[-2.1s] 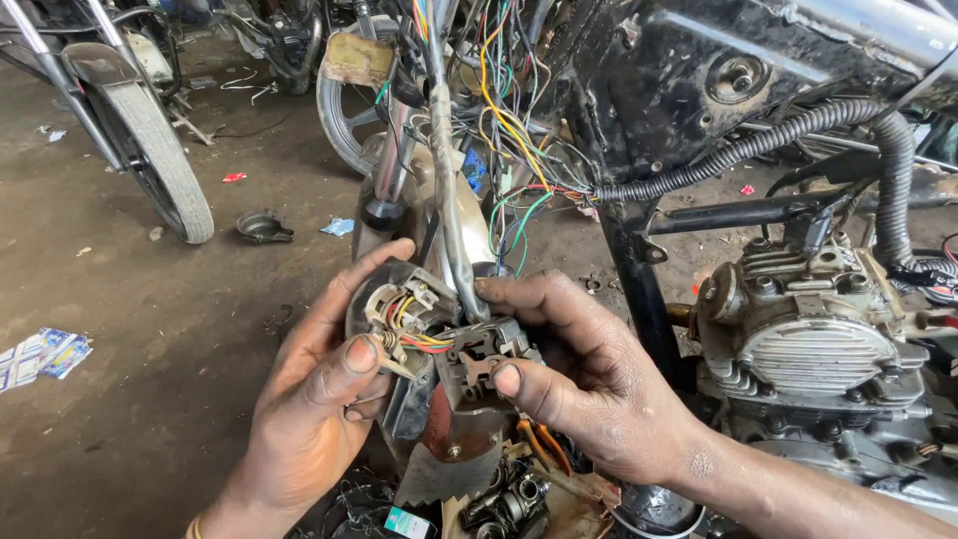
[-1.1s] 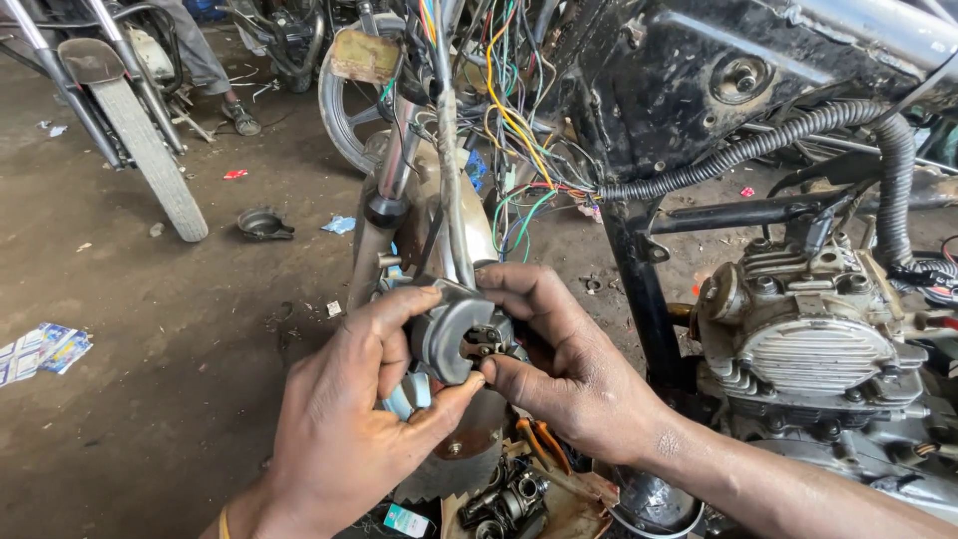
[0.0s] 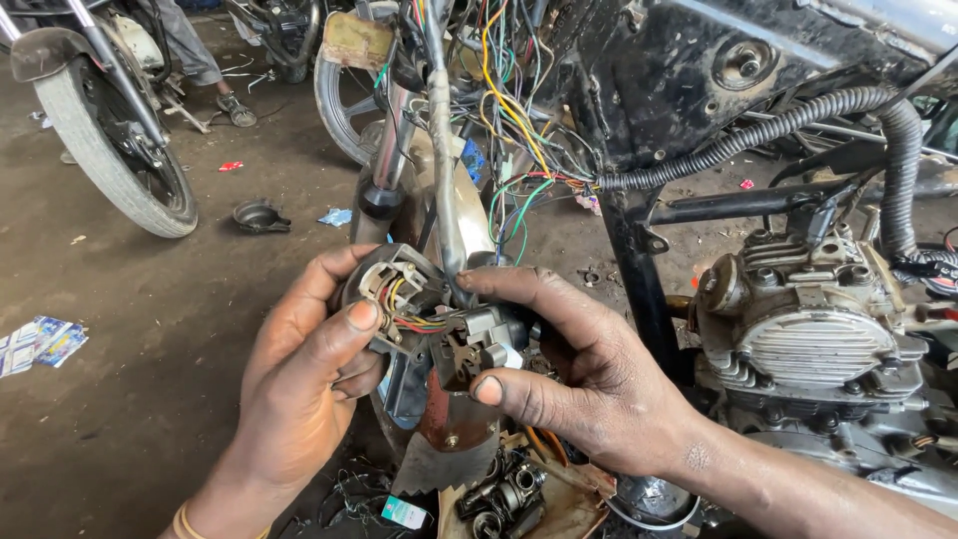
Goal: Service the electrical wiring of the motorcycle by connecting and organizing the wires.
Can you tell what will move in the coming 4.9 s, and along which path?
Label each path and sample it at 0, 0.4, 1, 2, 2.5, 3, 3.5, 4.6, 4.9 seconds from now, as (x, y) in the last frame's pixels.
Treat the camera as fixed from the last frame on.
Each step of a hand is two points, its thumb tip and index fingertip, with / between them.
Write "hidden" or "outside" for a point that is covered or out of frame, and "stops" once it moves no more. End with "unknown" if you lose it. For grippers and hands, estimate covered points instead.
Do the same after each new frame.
black handlebar switch housing: (434, 322) (434, 321) (436, 320) (442, 301) (444, 287) (465, 294) hidden (563, 271) (563, 271)
long yellow wire: (504, 108) (504, 108) (504, 108) (504, 108) (504, 108) (504, 108) (533, 106) (552, 144) (549, 143)
green wire: (524, 210) (524, 210) (524, 210) (524, 210) (524, 210) (524, 210) (547, 211) (546, 234) (545, 232)
left hand: (365, 309)/(386, 259) (363, 293)/(382, 269) (365, 317)/(382, 258) (408, 306)/(398, 274) (412, 316)/(385, 283) (423, 326)/(395, 284) (556, 229)/(526, 195) (527, 235)/(540, 226) (530, 241)/(537, 227)
right hand: (488, 386)/(469, 284) (486, 377)/(464, 283) (483, 382)/(473, 285) (477, 390)/(477, 306) unknown

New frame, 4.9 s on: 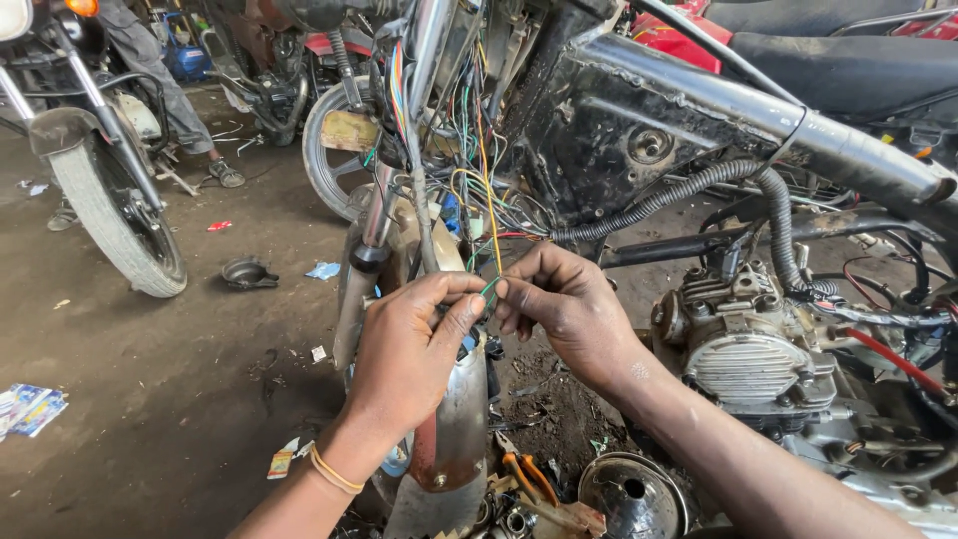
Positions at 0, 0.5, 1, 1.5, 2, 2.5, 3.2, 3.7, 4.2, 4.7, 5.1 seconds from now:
black handlebar switch housing: (470, 338) (470, 338) (470, 338) (470, 338) (470, 338) (470, 338) (473, 315) (455, 320) (432, 332) (410, 321) (418, 316)
headlight bulb in black socket: hidden hidden hidden hidden hidden hidden hidden (473, 317) (455, 372) (504, 366) (499, 356)
long yellow wire: (491, 210) (485, 209) (496, 194) (464, 187) stops
green wire: (489, 286) (496, 288) (522, 273) (522, 273) (522, 273) (522, 273) (518, 278) (499, 270) stops
thin pale yellow wire: hidden (471, 207) (481, 199) (481, 244) (438, 264) (436, 239) (455, 189) stops
left hand: (476, 295)/(482, 282) (457, 237)/(470, 252) (436, 268)/(445, 265) (468, 298)/(470, 296) (416, 267)/(425, 273) (365, 262)/(386, 264) (442, 297)/(430, 292) (418, 318)/(418, 312) (390, 310)/(402, 323) (375, 281)/(378, 298) (417, 286)/(406, 345)
right hand: (499, 286)/(503, 293) (515, 277)/(510, 286) (544, 251)/(545, 256) (494, 294)/(475, 270) (443, 282)/(441, 279) (563, 230)/(547, 221) (525, 290)/(515, 286) (486, 316)/(491, 322) (464, 338)/(469, 325) (501, 330)/(466, 329) (488, 316)/(467, 324)

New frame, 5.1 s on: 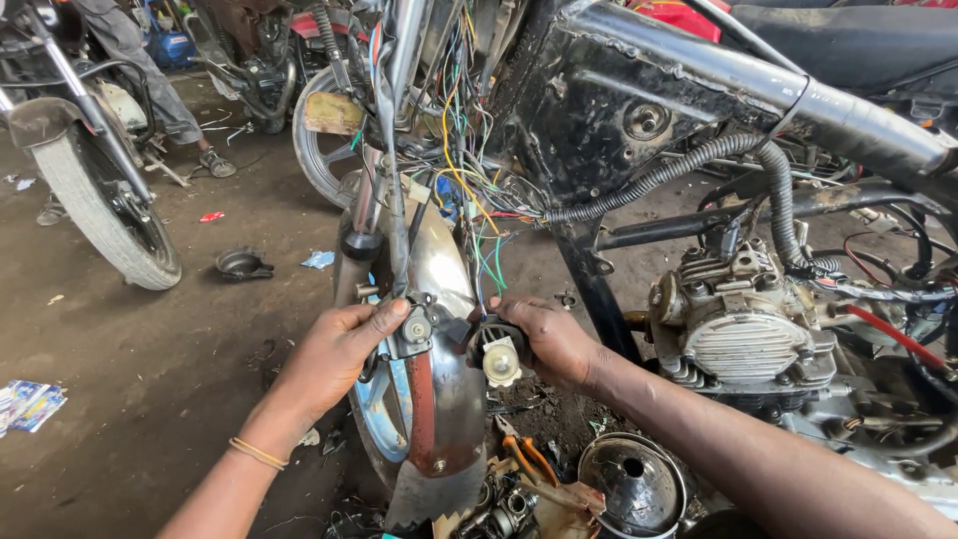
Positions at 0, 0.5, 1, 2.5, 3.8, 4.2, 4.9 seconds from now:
black handlebar switch housing: (407, 325) (398, 328) (434, 331) (386, 329) (271, 361) (287, 349) (357, 340)
headlight bulb in black socket: (498, 353) (470, 332) hidden hidden hidden hidden hidden
left hand: (409, 284)/(400, 345) (400, 287)/(351, 361) (432, 319)/(395, 375) (403, 322)/(402, 311) (296, 265)/(313, 319) (299, 265)/(336, 315) (230, 383)/(390, 292)
right hand: (486, 312)/(464, 320) (481, 313)/(517, 339) (443, 362)/(445, 321) (415, 374)/(438, 301) (422, 330)/(405, 338) (416, 334)/(410, 344) (441, 311)/(448, 352)

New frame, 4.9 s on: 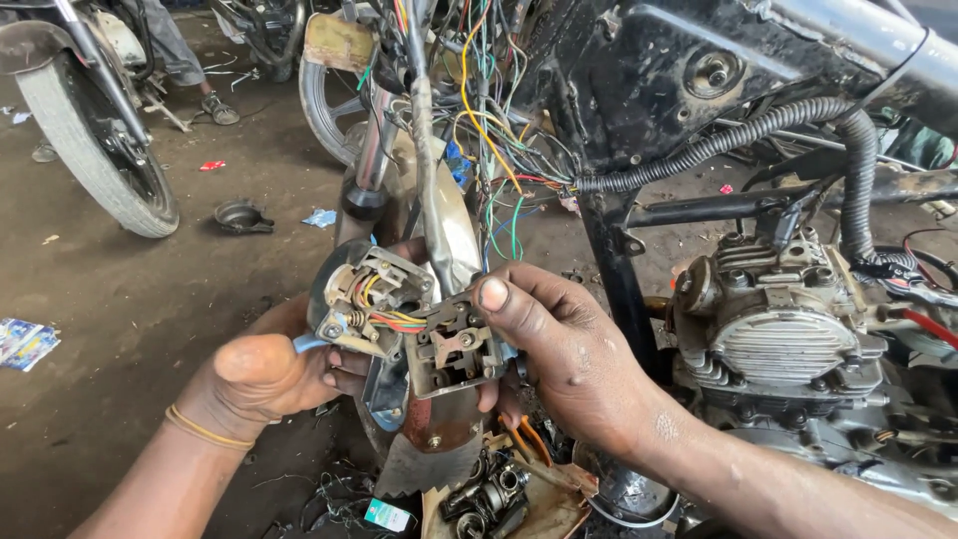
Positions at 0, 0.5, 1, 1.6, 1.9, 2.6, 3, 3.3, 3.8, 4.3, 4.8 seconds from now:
black handlebar switch housing: (413, 322) (413, 325) (406, 312) (409, 309) (411, 304) (401, 288) (408, 288) (395, 287) (394, 300) (394, 297) (372, 299)
headlight bulb in black socket: hidden hidden hidden hidden hidden (490, 282) (496, 294) (497, 303) (508, 297) (503, 306) (501, 305)
left hand: (243, 353)/(418, 259) (262, 353)/(418, 265) (281, 236)/(428, 252) (278, 298)/(421, 241) (282, 284)/(423, 248) (335, 271)/(388, 242) (390, 309)/(399, 257) (346, 299)/(381, 262) (300, 294)/(356, 274) (313, 261)/(349, 279) (259, 234)/(376, 228)
right hand: (481, 285)/(481, 331) (487, 289)/(484, 331) (476, 307)/(478, 331) (483, 300)/(483, 325) (474, 308)/(477, 322) (464, 332)/(511, 270) (474, 330)/(491, 279) (490, 327)/(491, 290) (493, 331)/(493, 268) (504, 336)/(498, 276) (495, 332)/(502, 274)

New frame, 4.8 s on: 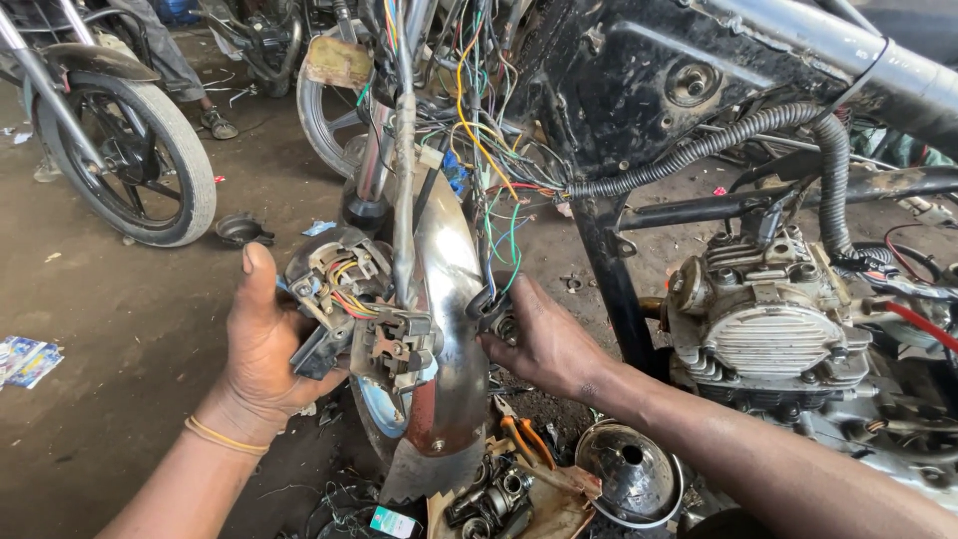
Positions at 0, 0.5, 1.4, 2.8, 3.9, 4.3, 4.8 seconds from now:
black handlebar switch housing: (364, 311) (381, 312) (388, 293) (411, 318) (421, 319) (412, 322) (396, 324)
headlight bulb in black socket: (494, 314) (482, 316) (481, 315) (484, 311) (475, 296) stops
long yellow wire: (472, 135) (472, 135) (485, 149) (498, 151) stops
left hand: (252, 251)/(367, 242) (270, 224)/(398, 232) (334, 258)/(350, 310) (360, 296)/(381, 288) (374, 293)/(378, 308) (357, 300)/(375, 288) (336, 267)/(356, 279)
right hand: (488, 341)/(494, 283) (459, 348)/(481, 273) (502, 233)/(496, 250) (492, 332)/(502, 299) (465, 347)/(490, 315) (455, 355)/(478, 327) (440, 363)/(481, 353)

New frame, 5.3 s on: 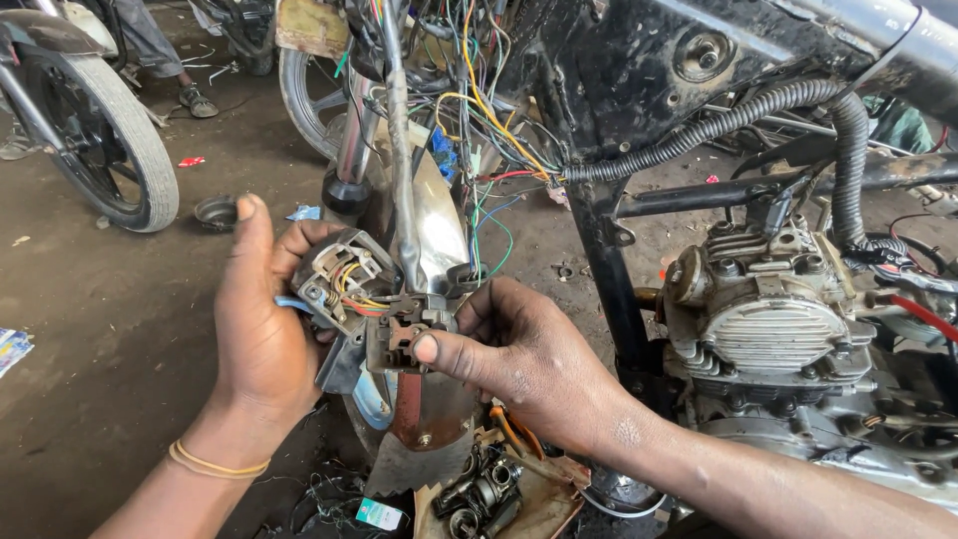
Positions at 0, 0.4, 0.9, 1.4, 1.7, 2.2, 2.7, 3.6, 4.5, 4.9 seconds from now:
left hand: (244, 207)/(337, 235) (331, 258)/(363, 225) (316, 253)/(366, 219) (327, 267)/(364, 220) (332, 268)/(364, 223) (342, 278)/(365, 233) (355, 280)/(372, 237) (288, 259)/(352, 222) (375, 298)/(381, 257) (350, 321)/(368, 257)
right hand: (420, 345)/(468, 346) (437, 340)/(460, 340) (439, 342)/(461, 342) (438, 352)/(456, 344) (441, 351)/(455, 342) (441, 359)/(453, 336) (444, 355)/(450, 334) (462, 351)/(464, 338) (484, 341)/(411, 302) (461, 363)/(406, 323)

